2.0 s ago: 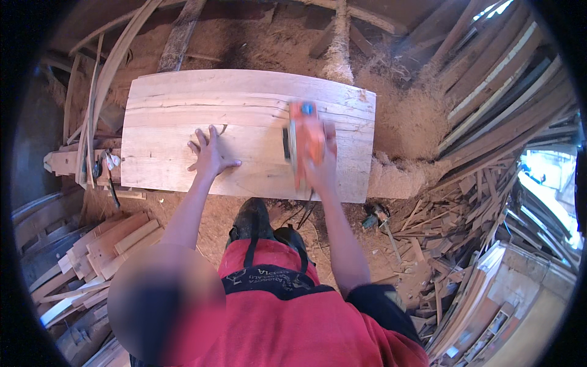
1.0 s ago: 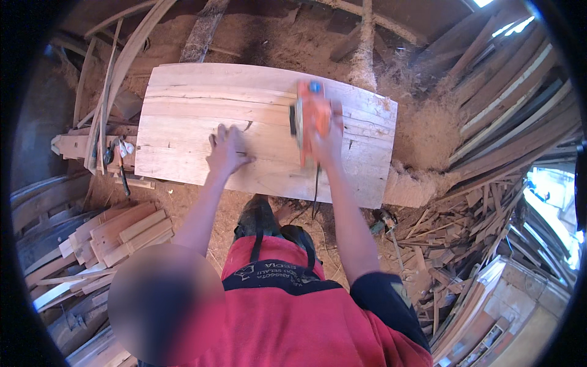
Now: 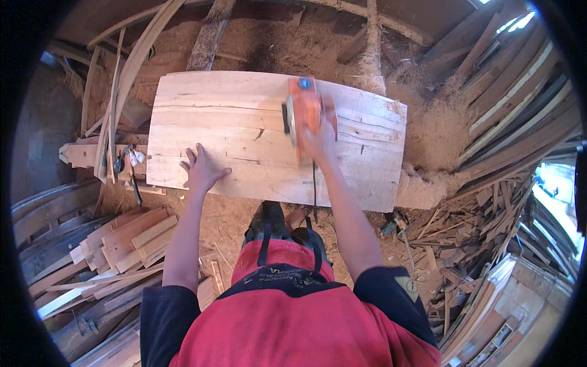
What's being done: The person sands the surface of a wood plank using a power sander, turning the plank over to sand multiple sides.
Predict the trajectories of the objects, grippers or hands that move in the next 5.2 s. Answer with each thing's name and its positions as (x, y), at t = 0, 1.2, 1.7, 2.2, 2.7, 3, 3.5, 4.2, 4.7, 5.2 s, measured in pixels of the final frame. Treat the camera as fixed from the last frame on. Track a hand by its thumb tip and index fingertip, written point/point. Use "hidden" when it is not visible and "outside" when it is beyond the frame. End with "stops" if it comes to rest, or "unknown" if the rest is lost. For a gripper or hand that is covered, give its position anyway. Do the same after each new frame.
orange electric hand planer (power sander): (307, 114) (292, 168) (283, 144) (272, 133) (265, 159) (255, 81) (258, 200) (240, 120) (234, 158) (225, 115)
left hand: (228, 174)/(196, 145) (198, 169)/(173, 143) (194, 173)/(167, 144) (195, 172)/(168, 144) (195, 172)/(171, 141) (194, 171)/(169, 141) (194, 171)/(167, 143) (198, 169)/(170, 141) (197, 172)/(169, 144) (181, 170)/(162, 148)
right hand: (301, 124)/(309, 118) (286, 191)/(291, 181) (277, 164)/(282, 157) (265, 147)/(272, 141) (259, 182)/(265, 174) (245, 86)/(256, 83) (247, 228)/(255, 219) (230, 133)/(243, 130) (229, 178)/(236, 172) (220, 130)/(230, 120)

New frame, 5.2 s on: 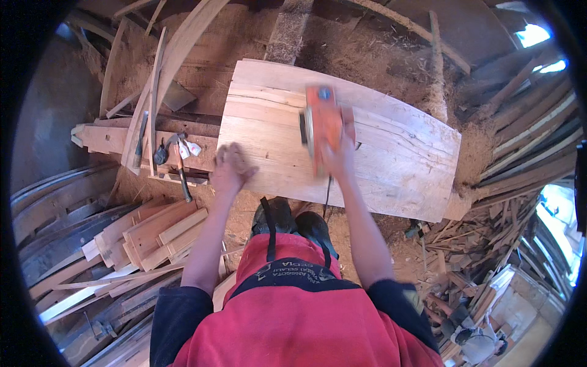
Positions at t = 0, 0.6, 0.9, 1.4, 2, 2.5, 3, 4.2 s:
orange electric hand planer (power sander): (325, 123) (310, 114) (309, 107) (302, 174) (293, 140) (279, 134) (268, 127) (281, 195)
left hand: (255, 172)/(231, 144) (242, 177)/(227, 146) (249, 171)/(233, 140) (247, 174)/(231, 145) (249, 171)/(233, 142) (231, 179)/(222, 160) (222, 175)/(218, 159) (222, 175)/(224, 165)
right hand: (320, 139)/(328, 129) (309, 127)/(318, 114) (307, 117)/(313, 116) (299, 197)/(303, 190) (288, 157)/(298, 146) (275, 151)/(282, 143) (263, 145)/(273, 135) (277, 225)/(284, 210)

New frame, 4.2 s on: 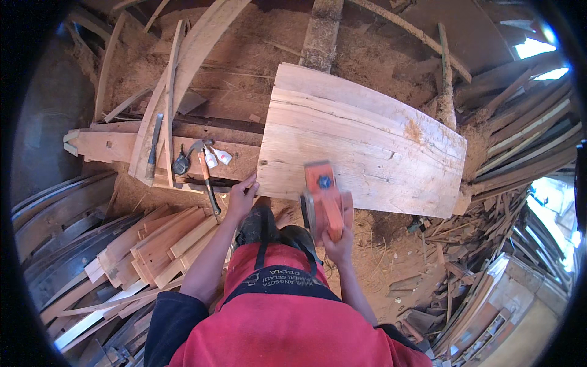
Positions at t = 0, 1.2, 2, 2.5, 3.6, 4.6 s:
orange electric hand planer (power sander): (326, 203) (300, 207) (282, 112) (270, 200) (275, 182) (293, 74)
left hand: (257, 184)/(257, 173) (254, 186)/(255, 180) (244, 198)/(246, 192) (229, 227)/(233, 222) (226, 204)/(232, 203) (262, 190)/(257, 182)
right hand: (325, 232)/(330, 217) (295, 237)/(299, 231) (274, 125)/(289, 112) (257, 227)/(265, 225) (264, 205)/(275, 194) (284, 76)/(293, 76)

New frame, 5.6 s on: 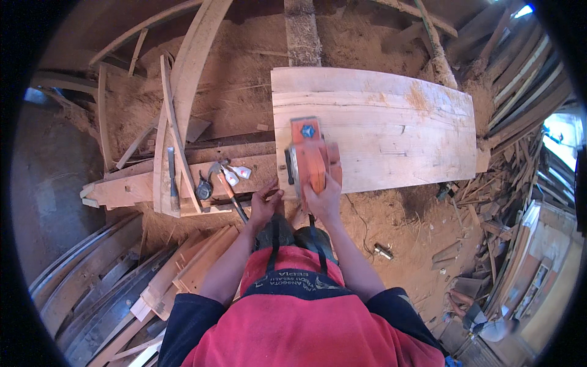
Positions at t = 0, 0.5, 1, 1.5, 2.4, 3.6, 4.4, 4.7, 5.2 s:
orange electric hand planer (power sander): (312, 161) (306, 69) (338, 210) (327, 90) (356, 167) (375, 160) (389, 204) (392, 174) (385, 72)
left hand: (281, 192)/(277, 179) (278, 191)/(272, 179) (284, 158)/(275, 144) (279, 159)/(275, 147) (295, 153)/(287, 111) (293, 154)/(286, 110) stops
right hand: (307, 182)/(313, 179) (302, 78)/(309, 76) (333, 238)/(337, 232) (325, 95)/(330, 94) (349, 191)/(353, 189) (370, 179)/(371, 177) (387, 231)/(388, 223) (389, 196)/(390, 194) (386, 77)/(385, 78)

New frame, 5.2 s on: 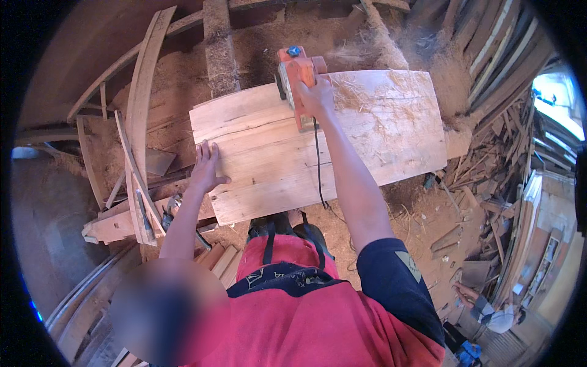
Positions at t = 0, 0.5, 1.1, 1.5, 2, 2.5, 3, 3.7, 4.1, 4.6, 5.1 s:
orange electric hand planer (power sander): (300, 78) (346, 207) (326, 74) (363, 178) (353, 123) (360, 125) (374, 157) (383, 153) (387, 165) (369, 65) (401, 189)
left hand: (227, 184)/(213, 145) (283, 174)/(267, 127) (284, 175)/(267, 124) (277, 178)/(260, 128) stops
right hand: (299, 84)/(304, 83) (345, 237)/(347, 234) (318, 76)/(324, 78) (363, 204)/(365, 194) (351, 142)/(353, 139) (358, 143)/(363, 134) (377, 182)/(377, 178) (382, 174)/(385, 167) (390, 189)/(391, 186) (369, 72)/(369, 72) (403, 215)/(404, 210)

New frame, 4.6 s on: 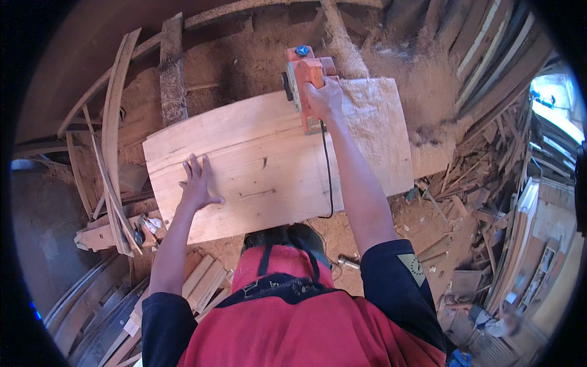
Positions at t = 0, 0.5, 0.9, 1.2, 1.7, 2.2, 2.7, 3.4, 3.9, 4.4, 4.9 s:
orange electric hand planer (power sander): (308, 80) (351, 216) (337, 136) (330, 79) (365, 211) (345, 99) (373, 190) (356, 89) (382, 185) (379, 138) (376, 108)
left hand: (222, 203)/(205, 156) (280, 171)/(259, 125) (281, 176)/(260, 126) (282, 173)/(260, 124) (278, 175)/(256, 126) (277, 175)/(258, 127) (273, 174)/(254, 126) (277, 177)/(258, 128) (314, 160)/(294, 113) stops
right hand: (307, 88)/(309, 87) (350, 245)/(353, 238) (335, 150)/(338, 147) (327, 85)/(329, 85) (364, 238)/(367, 233) (346, 107)/(347, 104) (377, 214)/(379, 212) (360, 95)/(359, 96) (386, 213)/(387, 207) (380, 154)/(382, 152) (376, 115)/(378, 112)

